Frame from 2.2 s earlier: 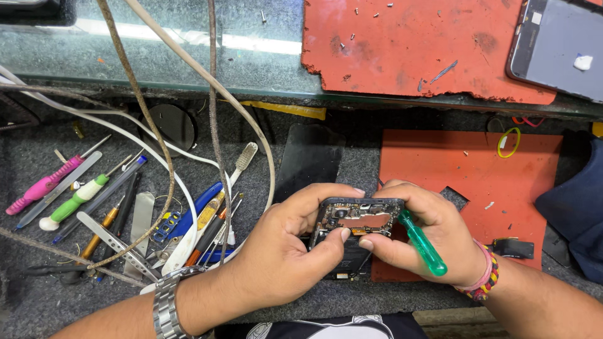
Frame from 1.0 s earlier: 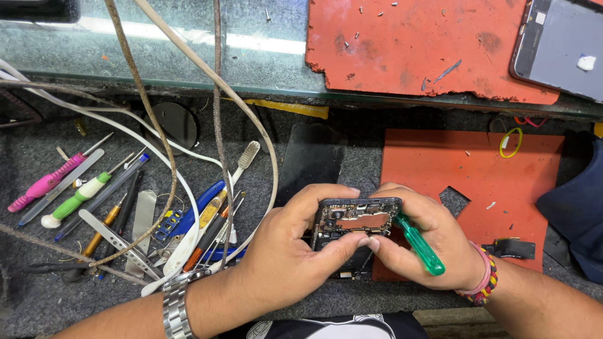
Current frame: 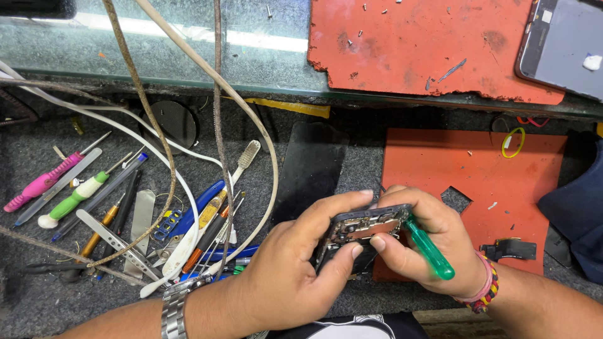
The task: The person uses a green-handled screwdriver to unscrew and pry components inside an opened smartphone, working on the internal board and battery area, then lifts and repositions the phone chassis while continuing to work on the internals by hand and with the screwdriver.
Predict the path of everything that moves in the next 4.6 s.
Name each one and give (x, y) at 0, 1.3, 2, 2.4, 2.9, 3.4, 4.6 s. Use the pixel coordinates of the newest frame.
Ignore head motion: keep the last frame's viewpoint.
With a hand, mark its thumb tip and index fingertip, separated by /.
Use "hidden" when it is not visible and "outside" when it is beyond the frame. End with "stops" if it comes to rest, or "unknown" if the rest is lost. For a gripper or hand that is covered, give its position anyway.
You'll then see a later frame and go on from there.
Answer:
opened black smartphone: (362, 236) (341, 228) (353, 234) (344, 231) (345, 229) (349, 231) (353, 231)
translucent green-handled screwdriver: (428, 249) (408, 223) (420, 245) (419, 222) (460, 276) (448, 265) (464, 263)
left hand: (351, 254)/(362, 196) (341, 220)/(342, 166) (353, 245)/(359, 187) (337, 220)/(347, 166) (330, 220)/(342, 162) (335, 229)/(345, 167) (347, 236)/(351, 166)
right hand: (376, 242)/(377, 217) (366, 233)/(383, 167) (380, 233)/(386, 217) (380, 215)/(395, 170) (402, 237)/(415, 246) (387, 247)/(408, 254) (401, 279)/(413, 274)

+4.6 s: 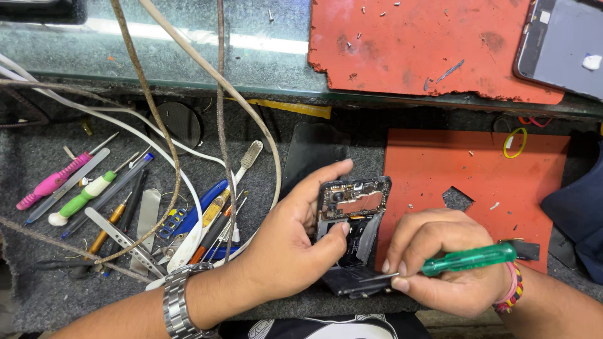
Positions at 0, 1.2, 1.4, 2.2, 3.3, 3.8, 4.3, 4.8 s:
translucent green-handled screwdriver: (464, 261) (390, 243) (405, 232) (415, 199) (414, 199) (406, 198) (406, 193) (407, 199)
left hand: (347, 233)/(352, 165) (356, 249)/(341, 151) (354, 243)/(344, 155) (354, 253)/(352, 168) (350, 238)/(362, 172) (330, 239)/(361, 178) (354, 235)/(366, 184) (354, 230)/(366, 210)
right hand: (402, 277)/(413, 271) (371, 239)/(375, 222) (369, 233)/(395, 211) (373, 234)/(381, 207) (393, 231)/(374, 210) (378, 239)/(373, 200) (376, 233)/(369, 209) (373, 237)/(371, 204)

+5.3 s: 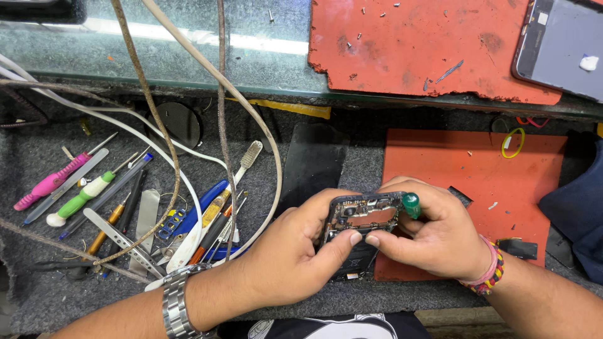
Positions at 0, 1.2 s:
translucent green-handled screwdriver: (411, 205) (413, 224)
left hand: (354, 238)/(362, 205) (354, 247)/(372, 215)

